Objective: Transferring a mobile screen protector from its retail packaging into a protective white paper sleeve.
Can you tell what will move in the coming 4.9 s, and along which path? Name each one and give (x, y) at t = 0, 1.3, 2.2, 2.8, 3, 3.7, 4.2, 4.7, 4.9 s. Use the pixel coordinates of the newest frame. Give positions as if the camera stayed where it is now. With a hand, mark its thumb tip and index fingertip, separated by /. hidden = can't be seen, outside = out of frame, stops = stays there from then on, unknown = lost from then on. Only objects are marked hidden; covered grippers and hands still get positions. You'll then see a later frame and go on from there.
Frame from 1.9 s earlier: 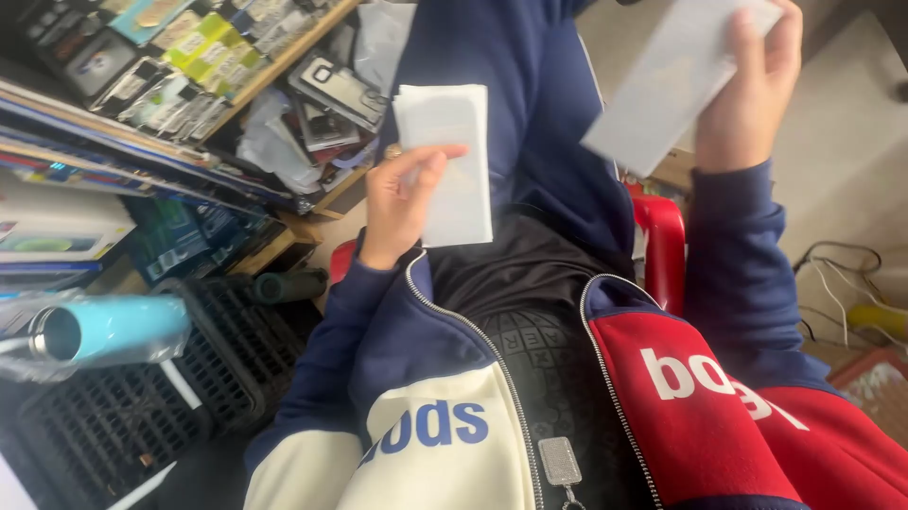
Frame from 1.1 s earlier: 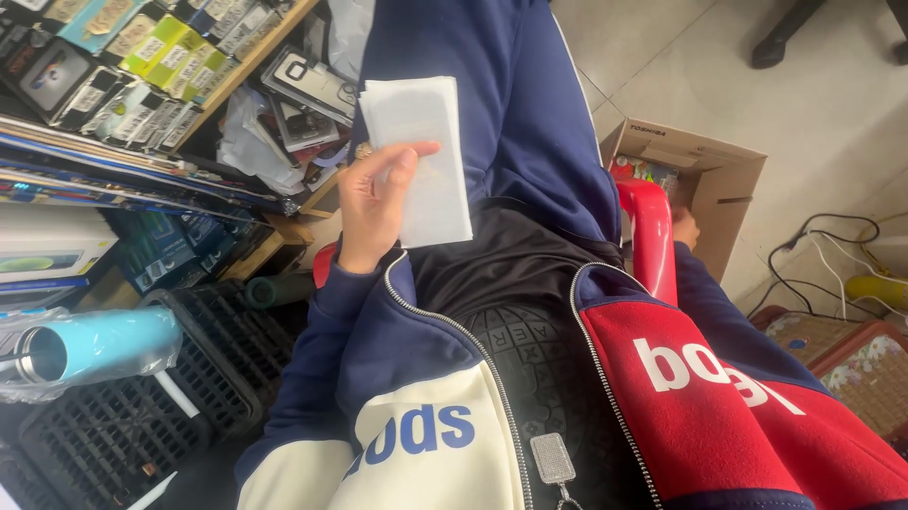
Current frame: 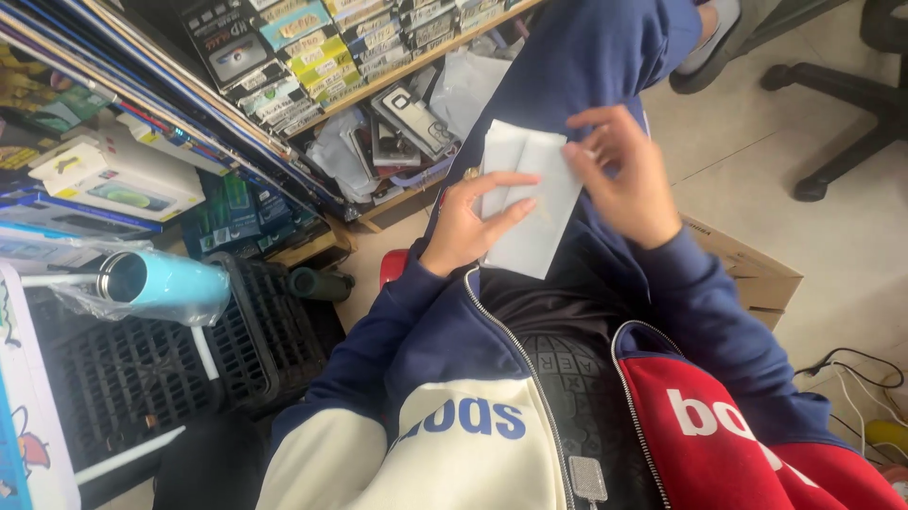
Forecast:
stack of white paper sleeves: (521, 198) (512, 199) (508, 208) (509, 215) stops
white paper sleeve: (535, 203) (551, 209) (543, 188) (531, 192) (523, 188) (514, 180) stops
black screen protector with gold print: hidden hidden (686, 109) (583, 148) (578, 143) (570, 132) (566, 131) (562, 128) (562, 123)
left hand: (534, 204)/(539, 183) (546, 217)/(531, 215) (522, 186)/(532, 189) (520, 189)/(524, 207) (515, 183)/(510, 209) (503, 171)/(511, 191) (499, 174)/(505, 191) stops
right hand: (577, 145)/(579, 122) (582, 147)/(582, 157) (733, 87)/(698, 59) (607, 128)/(645, 71) (571, 164)/(550, 132) (553, 191)/(518, 165) (592, 150)/(568, 117) (600, 149)/(576, 109) (546, 208)/(518, 184)

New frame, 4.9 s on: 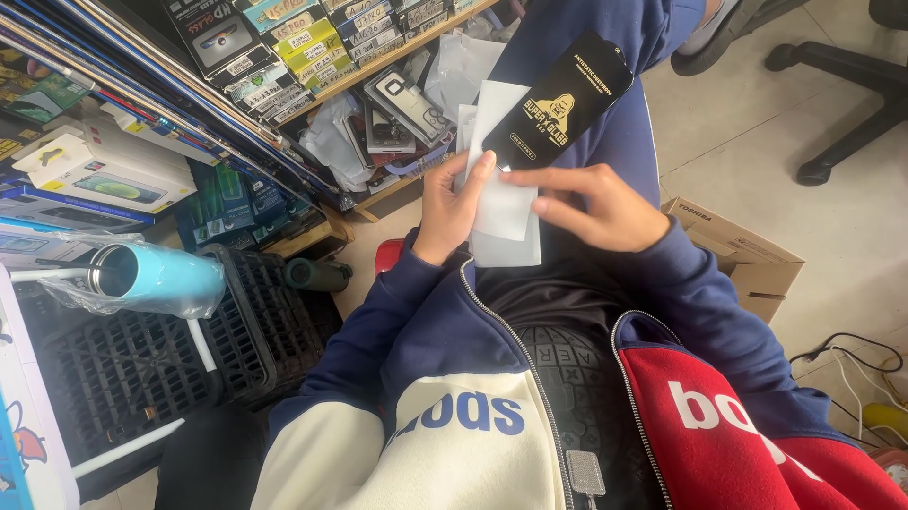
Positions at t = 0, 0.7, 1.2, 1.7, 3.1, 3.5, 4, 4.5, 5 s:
black screen protector with gold print: (558, 108) (561, 112) (563, 122) (568, 132) (561, 120) (562, 116) (561, 118) (565, 128) (568, 128)
left hand: (492, 156)/(499, 172) (490, 158)/(492, 183) (498, 164)/(507, 180) (503, 168)/(509, 189) (496, 156)/(504, 176) (493, 155)/(504, 169) (493, 159)/(496, 185) (496, 162)/(499, 185) (497, 164)/(506, 178)
right hand: (541, 197)/(512, 172) (541, 198)/(516, 159) (582, 134)/(588, 77) (598, 127)/(610, 68) (612, 122)/(614, 64) (539, 201)/(507, 184) (580, 143)/(573, 92) (587, 132)/(599, 68) (573, 143)/(564, 89)

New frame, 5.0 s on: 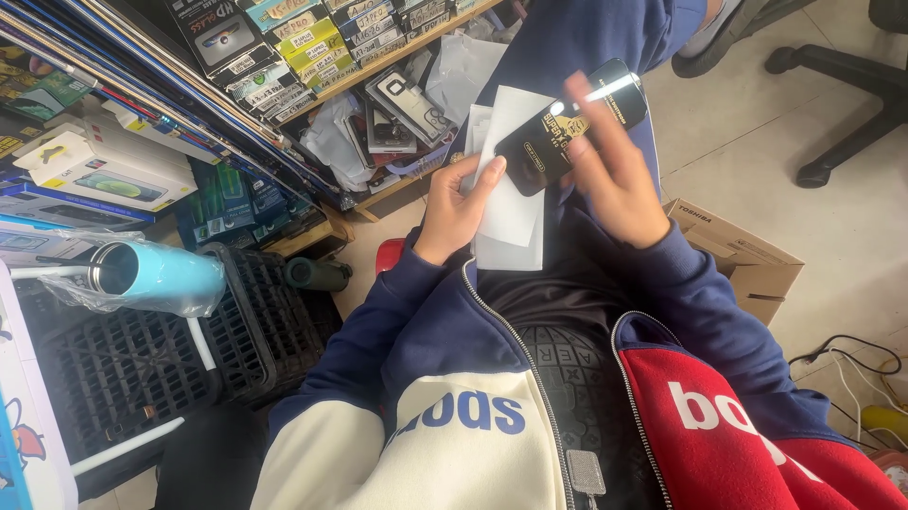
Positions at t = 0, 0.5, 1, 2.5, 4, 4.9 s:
right hand: (576, 143)/(567, 88) (559, 168)/(533, 130) (550, 182)/(521, 142) (538, 188)/(517, 146) (537, 199)/(508, 177) (574, 150)/(566, 101)

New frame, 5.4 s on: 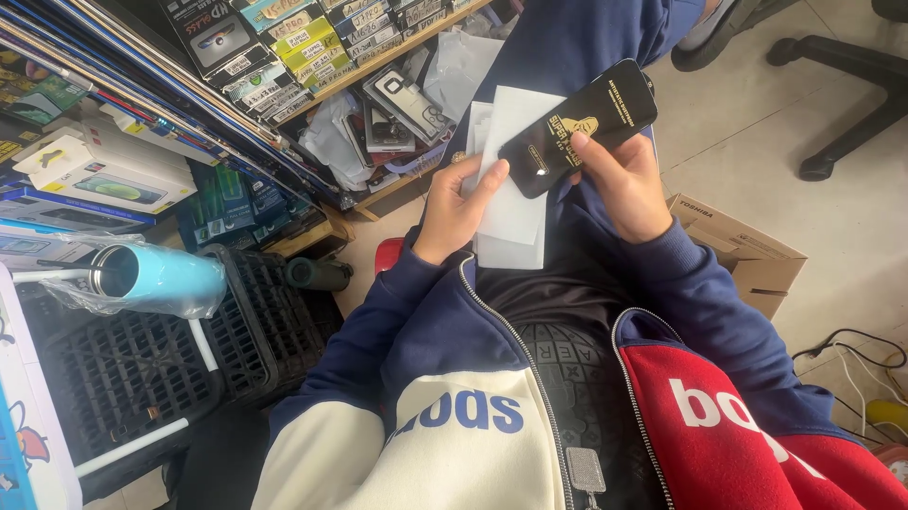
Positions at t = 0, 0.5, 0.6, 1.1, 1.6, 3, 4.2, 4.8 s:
stack of white paper sleeves: (505, 205) (504, 185) (505, 182) (510, 183) (508, 180) (508, 188) (529, 190) (520, 191)
white paper sleeve: (518, 166) (512, 193) (515, 198) (527, 206) (532, 208) (551, 172) hidden hidden
black screen protector with gold print: (577, 127) (581, 139) (602, 117) (620, 90) (585, 123) hidden hidden hidden
left hand: (505, 165)/(511, 182) (500, 165)/(509, 182) (506, 169)/(493, 195) (517, 177)/(524, 186) (518, 179)/(524, 192) (515, 175)/(520, 184) (523, 168)/(544, 180) (507, 173)/(526, 164)
right hand: (575, 140)/(565, 126) (576, 135)/(575, 129) (609, 111)/(604, 124) (629, 105)/(624, 97) (588, 128)/(574, 133) (574, 145)/(586, 127) (702, 299)/(713, 300) (752, 194)/(752, 200)

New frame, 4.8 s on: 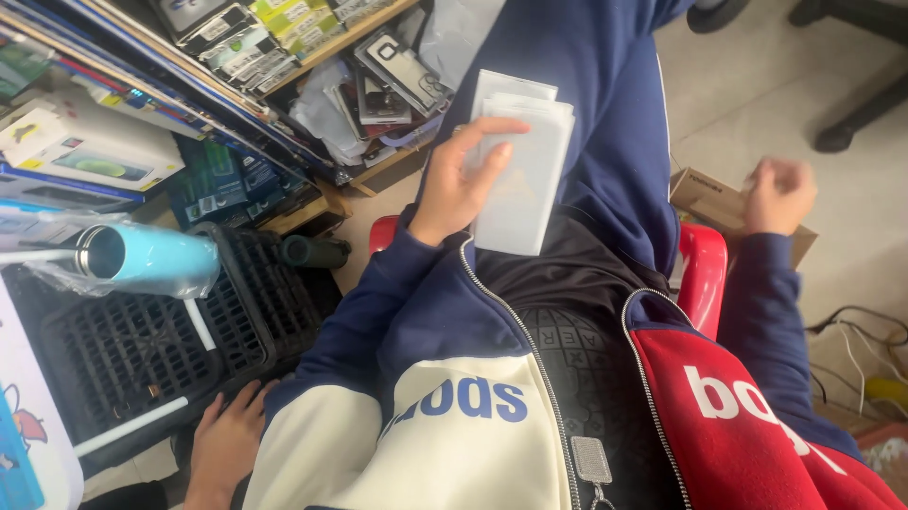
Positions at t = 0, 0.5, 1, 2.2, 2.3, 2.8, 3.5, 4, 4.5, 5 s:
stack of white paper sleeves: (519, 164) (507, 159) (501, 165) (504, 165) (505, 164) (505, 171) (506, 174) stops
white paper sleeve: hidden (525, 185) (534, 146) (541, 152) (542, 152) (533, 138) (524, 162) (519, 159) (519, 155) (515, 151)
black screen protector with gold print: hidden hidden hidden (614, 78) (617, 79) (698, 43) (584, 96) (573, 84) (571, 83) (562, 77)
left hand: (505, 145)/(526, 134) (518, 152)/(522, 127) (523, 161)/(512, 122) (531, 155)/(524, 167) (529, 155)/(521, 169) (509, 145)/(524, 140) (514, 149)/(474, 179) (505, 140)/(497, 163) (502, 139)/(507, 155) (498, 135)/(486, 164)
right hand: (764, 166)/(763, 172) (563, 129)/(569, 83) (598, 86)/(591, 82) (607, 74)/(601, 96) (614, 64)/(601, 88) (730, 29)/(694, 39) (604, 82)/(615, 65) (545, 140)/(522, 97) (601, 93)/(610, 22) (607, 88)/(631, 14)

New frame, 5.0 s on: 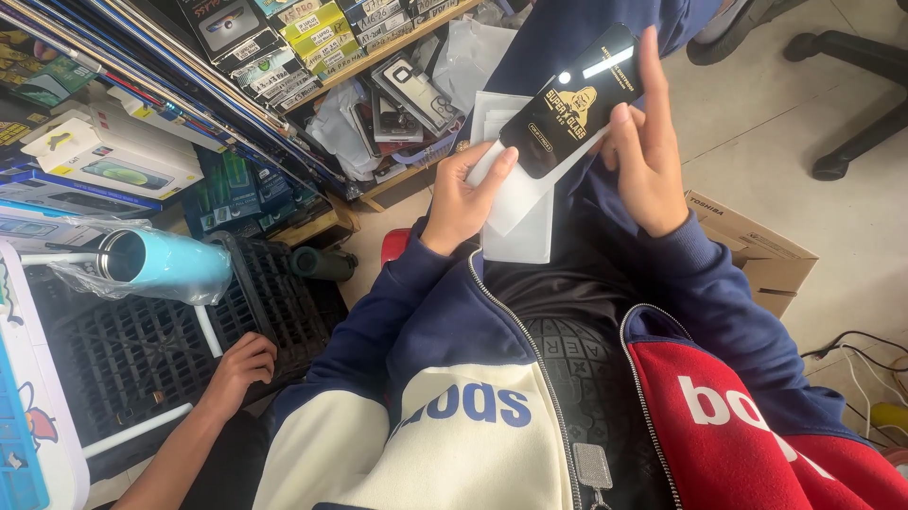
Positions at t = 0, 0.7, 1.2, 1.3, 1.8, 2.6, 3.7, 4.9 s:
left hand: (513, 154)/(500, 181) (510, 153)/(497, 183) (516, 157)/(496, 190) (519, 159)/(492, 193) (519, 159)/(523, 174) (513, 155)/(491, 189) (500, 146)/(509, 161) (500, 148)/(511, 145)
right hand: (619, 113)/(643, 46) (616, 110)/(646, 41) (573, 145)/(569, 91) (600, 119)/(624, 52) (549, 176)/(525, 139) (581, 138)/(580, 82) (549, 179)/(522, 145) (601, 127)/(600, 74)

